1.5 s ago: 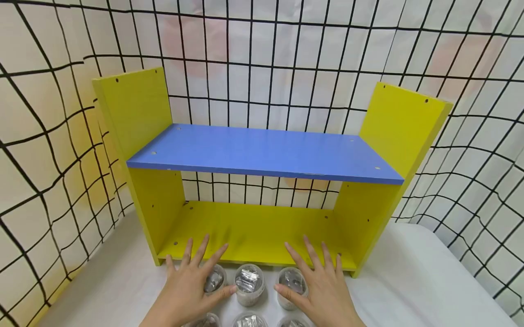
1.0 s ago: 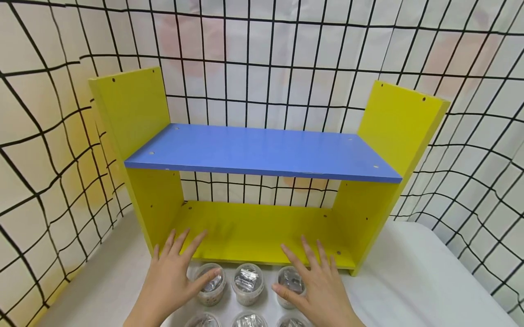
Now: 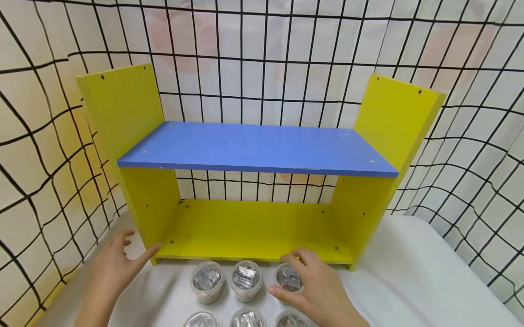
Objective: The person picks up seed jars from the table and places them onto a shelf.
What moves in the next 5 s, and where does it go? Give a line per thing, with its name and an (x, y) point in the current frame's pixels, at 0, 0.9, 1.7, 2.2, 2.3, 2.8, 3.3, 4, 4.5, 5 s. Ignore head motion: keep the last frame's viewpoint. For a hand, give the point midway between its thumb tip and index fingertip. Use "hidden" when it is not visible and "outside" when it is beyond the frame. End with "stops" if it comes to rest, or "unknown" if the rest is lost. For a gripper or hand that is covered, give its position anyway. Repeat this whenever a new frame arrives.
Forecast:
clear seed jar with red label: (292, 321) (292, 321) (287, 323) (289, 325) (289, 325) (288, 318) (291, 298) (277, 252) (243, 216) (205, 158)
left hand: (150, 238) (154, 221) (148, 221) (148, 223) stops
right hand: (277, 276) (279, 325) outside outside outside (279, 322) (285, 301) (273, 259) (241, 207) (203, 149)

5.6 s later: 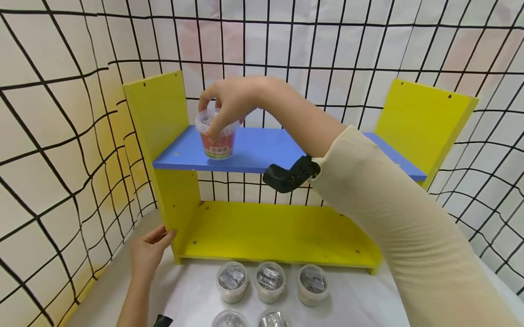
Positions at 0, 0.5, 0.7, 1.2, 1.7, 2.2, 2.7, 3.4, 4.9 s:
clear seed jar with red label: (274, 321) (274, 321) (274, 321) (274, 321) (274, 321) (274, 321) (274, 321) (274, 321) outside
right hand: (209, 128) (201, 133) (201, 130) (202, 129) (199, 119) (225, 143) (253, 228) (264, 283) outside

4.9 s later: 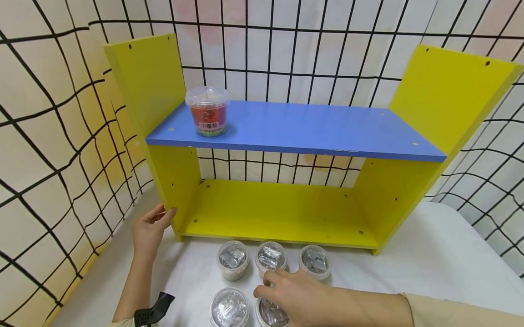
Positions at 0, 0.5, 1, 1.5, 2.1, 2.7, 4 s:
clear seed jar with red label: (273, 312) (273, 313) (274, 307) (277, 299) (284, 267) (291, 232) (278, 162)
right hand: (265, 317) (265, 317) (268, 310) (273, 300) (280, 270) (288, 233) (276, 154)

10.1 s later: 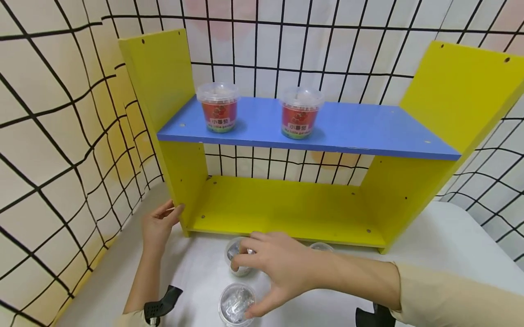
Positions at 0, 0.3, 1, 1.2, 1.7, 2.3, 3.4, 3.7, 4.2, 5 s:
clear seed jar with red label: (238, 305) (238, 305) (236, 309) (235, 309) (234, 309) (245, 288) (286, 245) (306, 214) (350, 166) (375, 127)
right hand: (244, 292) (235, 309) (227, 316) (229, 316) (231, 315) (242, 292) (282, 245) (302, 214) (345, 161) (371, 119)

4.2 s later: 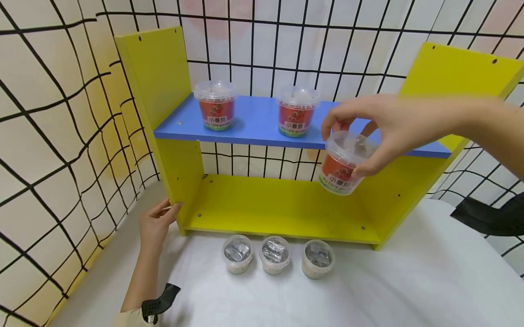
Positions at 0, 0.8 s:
clear seed jar with red label: (346, 163) (370, 126)
right hand: (341, 159) (366, 118)

